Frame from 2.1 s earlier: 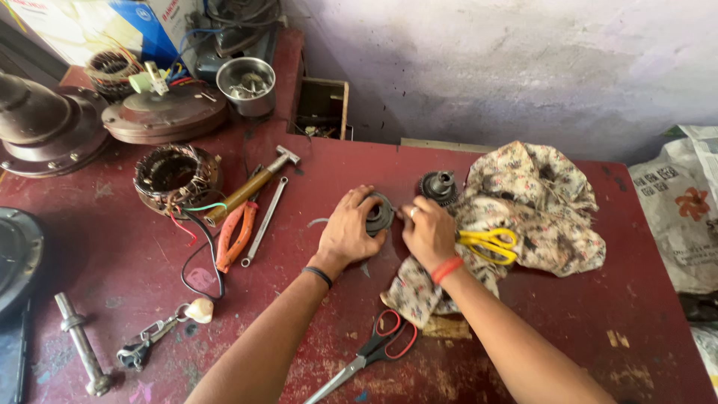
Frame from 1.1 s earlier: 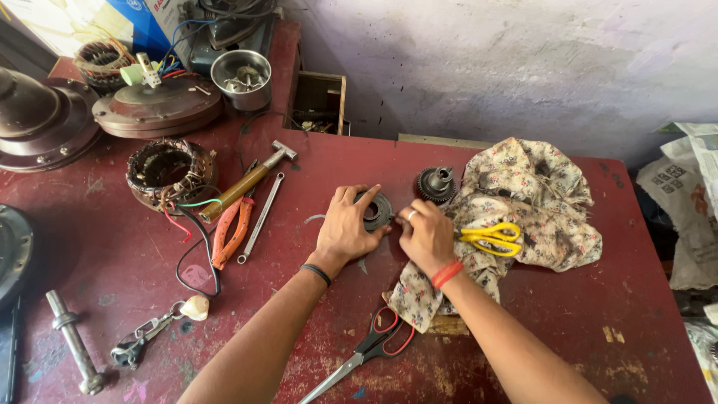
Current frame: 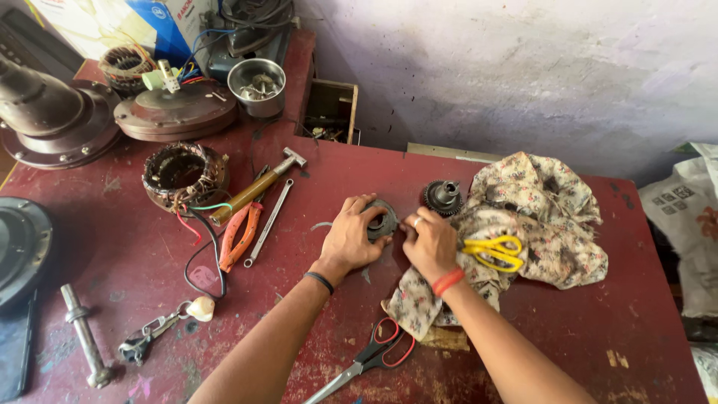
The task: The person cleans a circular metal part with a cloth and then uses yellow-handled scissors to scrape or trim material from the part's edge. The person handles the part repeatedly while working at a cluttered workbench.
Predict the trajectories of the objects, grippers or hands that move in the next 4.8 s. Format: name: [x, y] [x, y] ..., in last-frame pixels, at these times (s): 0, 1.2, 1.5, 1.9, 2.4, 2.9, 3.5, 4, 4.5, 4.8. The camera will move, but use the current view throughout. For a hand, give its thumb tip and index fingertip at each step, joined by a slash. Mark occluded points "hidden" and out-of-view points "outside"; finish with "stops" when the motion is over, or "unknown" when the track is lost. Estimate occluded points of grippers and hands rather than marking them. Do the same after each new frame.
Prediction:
left hand: [386, 239]/[385, 210] [392, 235]/[375, 196] [385, 244]/[386, 204] [387, 241]/[382, 202] [386, 240]/[384, 206] [386, 244]/[385, 211] [383, 239]/[383, 204] [395, 240]/[372, 192] [385, 242]/[380, 199] [382, 243]/[382, 206]
right hand: [412, 224]/[407, 221] [411, 227]/[407, 220] [407, 244]/[403, 240] [413, 237]/[408, 233] [410, 231]/[405, 226] [412, 231]/[407, 226] [409, 228]/[405, 225] [413, 242]/[406, 235] stops

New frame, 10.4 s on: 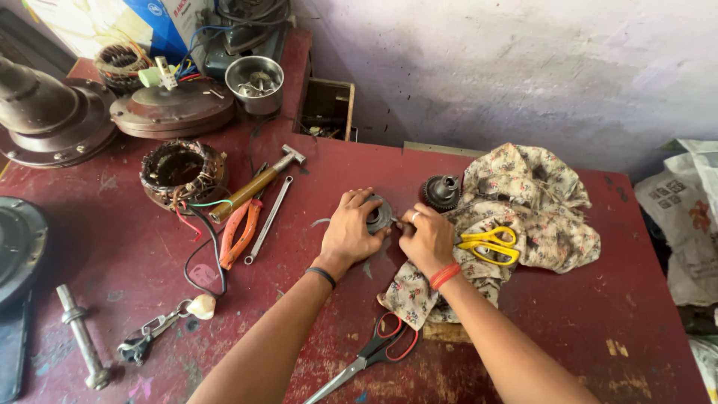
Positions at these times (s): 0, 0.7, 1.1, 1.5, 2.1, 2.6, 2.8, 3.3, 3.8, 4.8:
yellow-handled scissors: [470, 241] [472, 236] [470, 239] [470, 243] [468, 233] [467, 228] [464, 219] [473, 276] [504, 301] [540, 299]
floral cloth: [515, 218] [515, 218] [515, 218] [515, 218] [515, 218] [515, 218] [515, 218] [515, 218] [533, 220] [514, 230]
left hand: [386, 230]/[379, 200] [384, 231]/[379, 201] [387, 231]/[375, 195] [386, 233]/[376, 192] [385, 233]/[379, 201] [380, 232]/[378, 205] [379, 233]/[377, 208] [377, 226]/[377, 206] [414, 265]/[418, 254] [426, 274]/[431, 269]
right hand: [408, 218]/[406, 215] [406, 217]/[402, 213] [408, 225]/[404, 220] [409, 229]/[404, 225] [407, 221]/[403, 217] [405, 216]/[402, 212] [402, 210]/[400, 206] [476, 197]/[453, 197] [486, 216]/[468, 213] [464, 273]/[463, 270]

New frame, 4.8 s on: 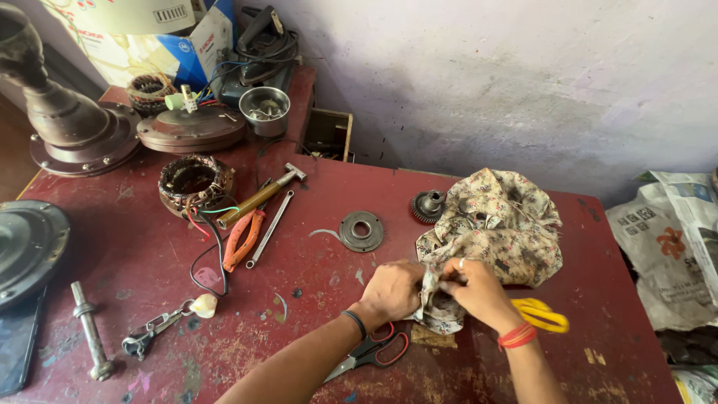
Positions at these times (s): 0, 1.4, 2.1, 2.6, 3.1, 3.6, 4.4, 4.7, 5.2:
circular metal disc with center hole: [361, 231] [361, 232] [361, 231] [362, 229] [363, 231] [356, 230] [369, 235] [359, 235] [378, 238]
yellow-handled scissors: [515, 306] [578, 324] stops
floral cloth: [489, 241] [464, 245] [465, 243] [467, 242] [462, 246] [458, 233] [463, 248] [459, 240] [463, 245]
left hand: [413, 285]/[418, 280] [367, 251]/[352, 207] [364, 247]/[344, 200] [372, 248]/[348, 198] [371, 247]/[347, 201] [357, 247]/[342, 203] [369, 254]/[355, 205] [357, 256]/[350, 208] [360, 254]/[351, 205]
right hand: [450, 286]/[448, 284] [389, 247]/[386, 239] [392, 240]/[388, 231] [416, 232]/[415, 230] [390, 228]/[388, 221] [374, 211]/[361, 206] [397, 236]/[397, 232] [377, 216]/[367, 210] [401, 230]/[398, 224]

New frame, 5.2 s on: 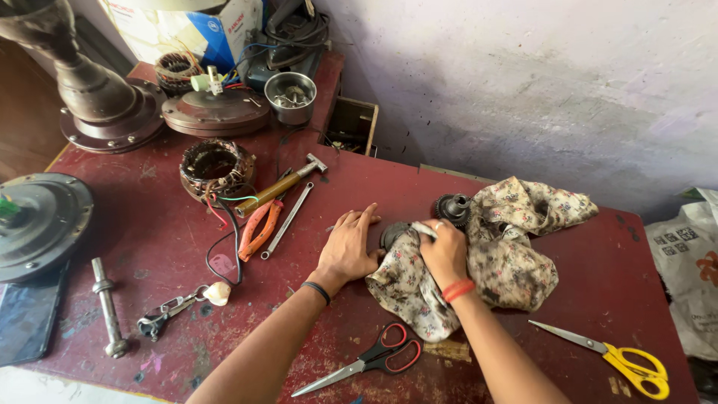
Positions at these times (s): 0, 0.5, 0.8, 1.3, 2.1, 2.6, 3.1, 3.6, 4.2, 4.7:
circular metal disc with center hole: [396, 237] [379, 242] [403, 254] [402, 254] [409, 253] [398, 243] [396, 251] [395, 252] [399, 250] [396, 237]
yellow-handled scissors: [606, 350] [606, 350] [606, 350] [606, 350] [606, 350] [606, 350] [606, 350] [606, 350] [606, 350] [621, 358]
floral cloth: [487, 252] [482, 253] [496, 266] [500, 275] [506, 281] stops
red and black scissors: [365, 364] [365, 364] [365, 364] [365, 364] [365, 364] [365, 364] [365, 364] [365, 364] [352, 353] [367, 360]
left hand: [377, 252]/[371, 201] [384, 257]/[373, 204] [385, 250]/[383, 220] [401, 278]/[396, 220] [401, 279]/[405, 253] [387, 220]/[384, 239] [398, 235]/[383, 244] [398, 249]/[394, 237] [403, 255]/[403, 241] [403, 238]/[396, 229]
right hand: [421, 231]/[418, 224] [400, 226]/[391, 215] [440, 272]/[431, 257] [436, 247]/[434, 236] [460, 324]/[450, 309] [430, 324]/[432, 308] [433, 323]/[435, 310] [394, 341]/[394, 328] [345, 370]/[349, 348] [561, 328]/[574, 299]

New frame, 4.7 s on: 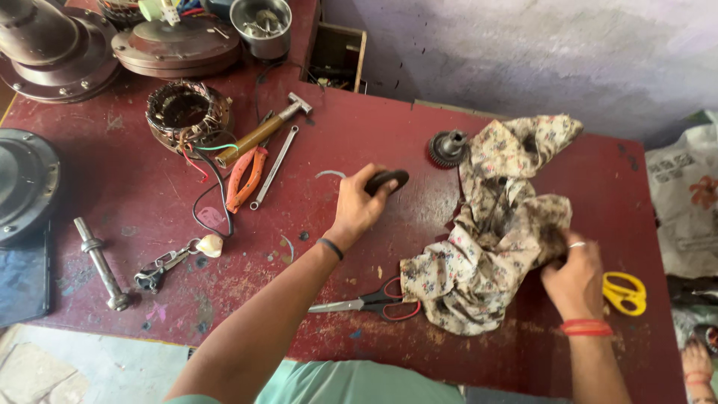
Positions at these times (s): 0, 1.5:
circular metal disc with center hole: [387, 182] [361, 111]
yellow-handled scissors: [606, 284] [389, 149]
left hand: [394, 183]/[387, 173] [368, 113]/[369, 100]
right hand: [549, 260]/[564, 232] [393, 101]/[386, 97]

